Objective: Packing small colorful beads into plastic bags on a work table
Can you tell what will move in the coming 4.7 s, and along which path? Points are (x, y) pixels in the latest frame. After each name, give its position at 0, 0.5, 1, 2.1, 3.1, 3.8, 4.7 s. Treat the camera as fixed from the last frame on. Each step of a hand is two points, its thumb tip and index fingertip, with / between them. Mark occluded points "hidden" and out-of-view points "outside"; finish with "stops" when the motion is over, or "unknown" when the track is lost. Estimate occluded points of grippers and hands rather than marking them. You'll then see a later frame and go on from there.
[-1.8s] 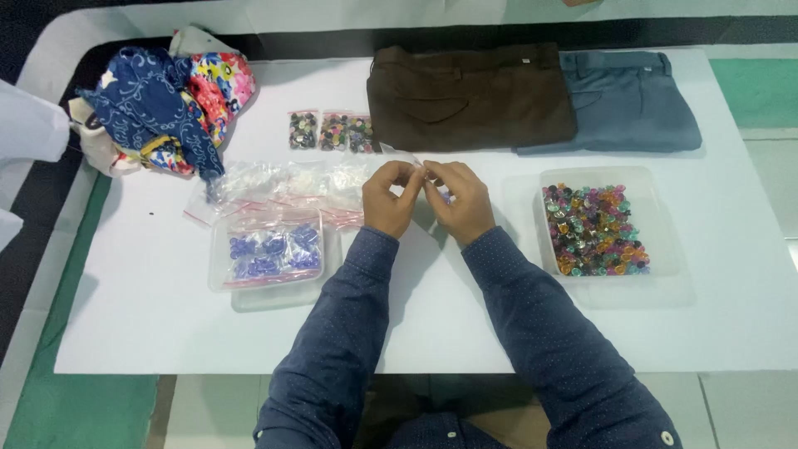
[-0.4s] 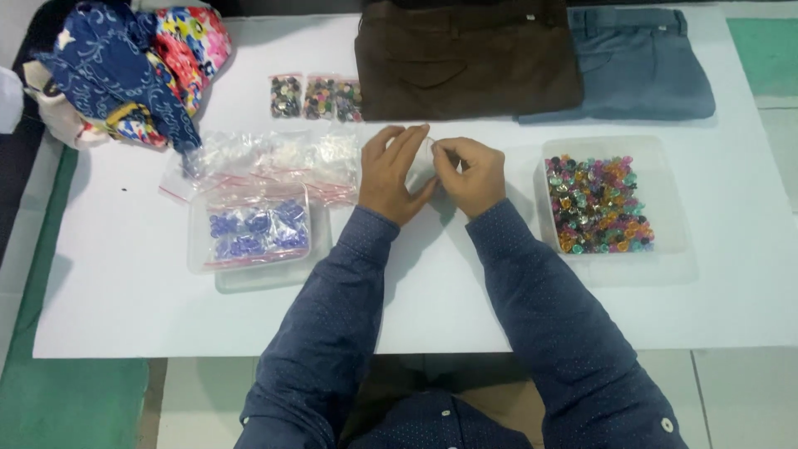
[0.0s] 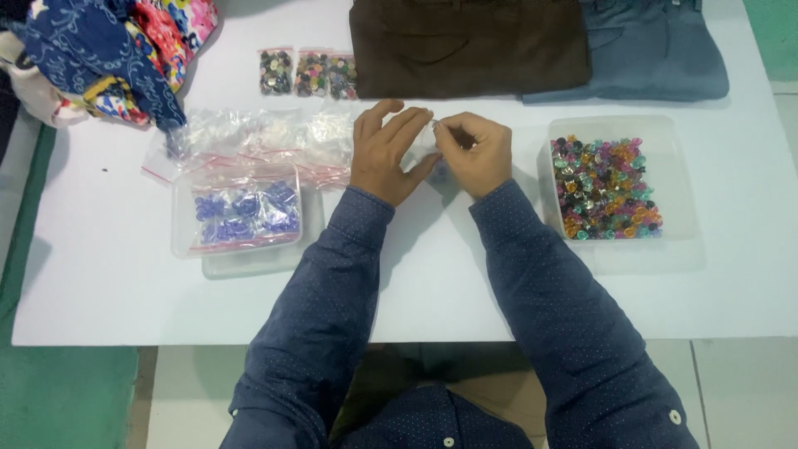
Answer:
small clear zip bag with red seal: (424, 135) (400, 128) (400, 130) (389, 127) (406, 133) stops
left hand: (434, 152)/(432, 115) (422, 132)/(405, 107) (420, 135)/(405, 108) (410, 128)/(390, 103) (430, 141)/(409, 106) (421, 131)/(399, 107) (425, 134)/(401, 105)
right hand: (439, 123)/(431, 132) (449, 143)/(435, 124) (445, 157)/(426, 156) (448, 169)/(412, 156) (440, 123)/(431, 112) (440, 166)/(422, 157) (449, 139)/(442, 131)

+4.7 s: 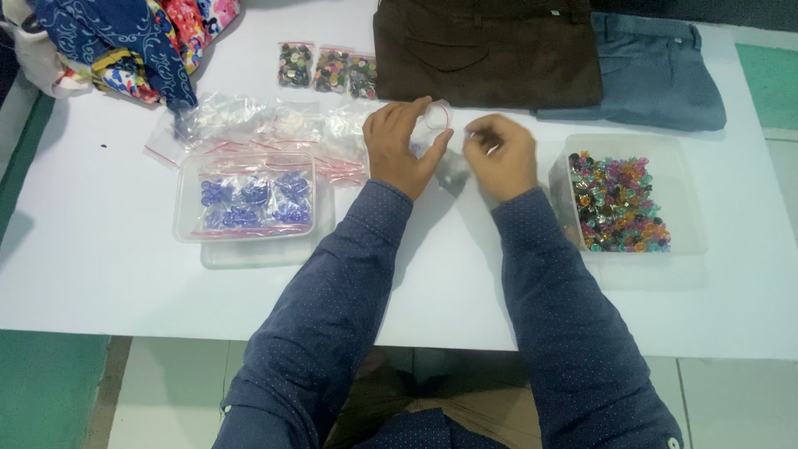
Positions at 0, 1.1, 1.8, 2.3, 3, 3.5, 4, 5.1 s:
small clear zip bag with red seal: (428, 127) (429, 126) (449, 136) (460, 151) (449, 160) (454, 162) (459, 152) (245, 169)
left hand: (451, 132)/(431, 100) (452, 129)/(429, 99) (463, 145)/(452, 109) (460, 139)/(464, 112) (436, 147)/(429, 150) (429, 147)/(426, 151) (432, 146)/(428, 147) (213, 153)/(199, 141)
right hand: (473, 140)/(467, 132) (455, 185)/(448, 171) (459, 122)/(459, 109) (464, 128)/(463, 126) (463, 168)/(460, 166) (467, 157)/(460, 153) (453, 159)/(464, 135) (246, 201)/(230, 195)

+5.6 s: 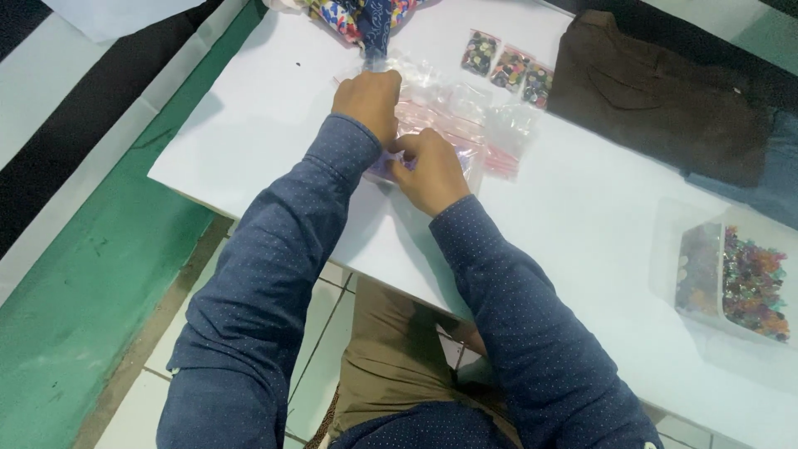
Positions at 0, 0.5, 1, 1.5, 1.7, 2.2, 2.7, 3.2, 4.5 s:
left hand: (386, 125)/(388, 102) (367, 114)/(370, 124) (548, 217)/(556, 201) (741, 288)/(761, 275) (748, 276)/(751, 276) (781, 223)/outside (777, 219)/outside (781, 242)/outside (763, 261)/(757, 275)
right hand: (391, 159)/(385, 158) (447, 148)/(447, 142) (591, 217)/(593, 203) (792, 298)/outside outside (758, 275)/(767, 249) (761, 264)/(766, 238) outside outside

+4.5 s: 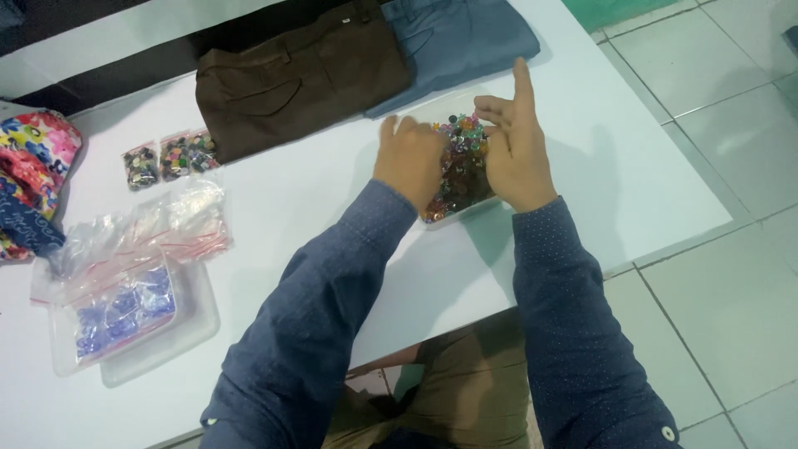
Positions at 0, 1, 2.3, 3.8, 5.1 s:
left hand: (421, 153)/(435, 162) (426, 160)/(434, 146) (373, 145)/(393, 125) (423, 156)/(440, 143) (416, 133)/(426, 118)
right hand: (502, 128)/(519, 64) (467, 157)/(451, 127) (417, 175)/(407, 165) (455, 181)/(452, 177) (428, 133)/(422, 123)

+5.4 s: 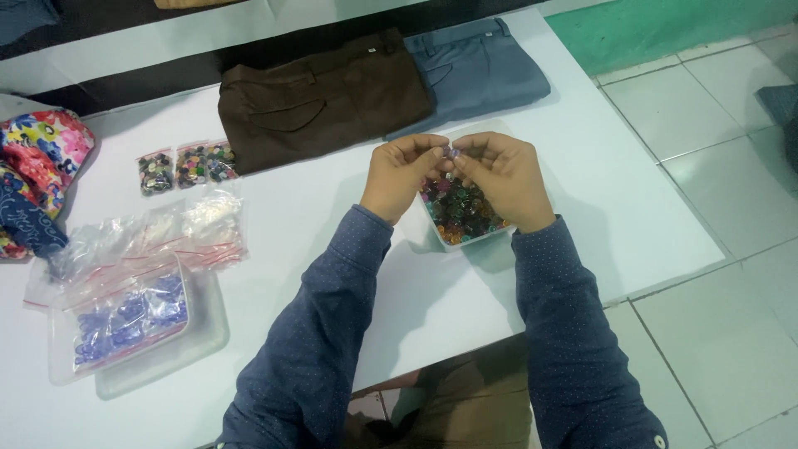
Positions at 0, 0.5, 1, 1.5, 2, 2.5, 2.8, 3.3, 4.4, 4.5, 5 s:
single translucent blue button: (446, 151) (409, 160) (309, 193) (324, 200) (309, 195) stops
single translucent blue button: (454, 152) (415, 160) (333, 188) (359, 210) (328, 191) (326, 188) (328, 187) (325, 191) stops
left hand: (442, 150)/(448, 137) (400, 162)/(404, 151) (299, 199)/(302, 191) (312, 205)/(316, 196) (295, 203)/(301, 198) (294, 198)/(301, 191) (294, 198)/(298, 190) (297, 196)/(301, 192) (302, 200)/(301, 191) stops
right hand: (457, 160)/(454, 147) (411, 172)/(408, 159) (322, 201)/(313, 192) (345, 225)/(337, 218) (320, 199)/(312, 194) (319, 194)/(311, 187) (323, 195)/(313, 190) (313, 197)/(310, 191) stops

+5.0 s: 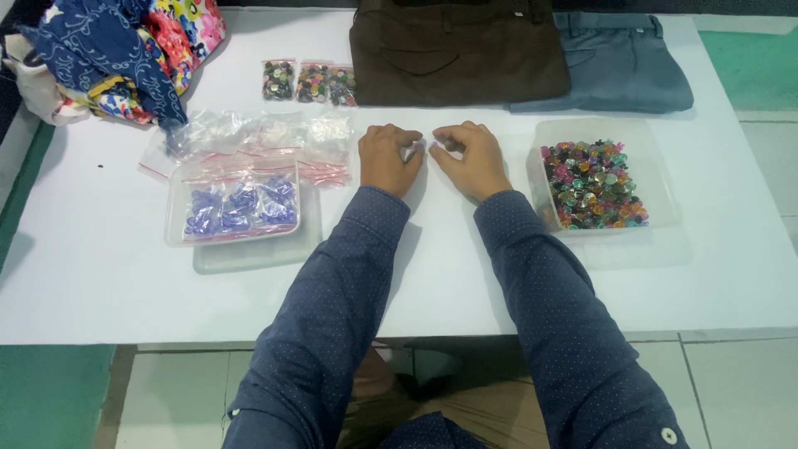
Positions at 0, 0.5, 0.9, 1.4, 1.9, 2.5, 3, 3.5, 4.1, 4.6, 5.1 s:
left hand: (417, 151)/(418, 138) (421, 171)/(402, 139) (440, 223)/(415, 188) (468, 306)/(451, 258) (564, 259)/(566, 234) (595, 196)/(601, 168) (573, 205)/(570, 195) (557, 196)/(560, 187) (554, 180)/(568, 173) stops
right hand: (434, 147)/(434, 138) (446, 169)/(449, 145) (448, 216)/(446, 190) (470, 293)/(469, 250) (602, 268)/(581, 236) (622, 182)/(609, 151) (629, 188)/(612, 172) (606, 186)/(585, 186) (615, 201)/(608, 195) (604, 182)/(600, 177) (602, 186)/(598, 180)

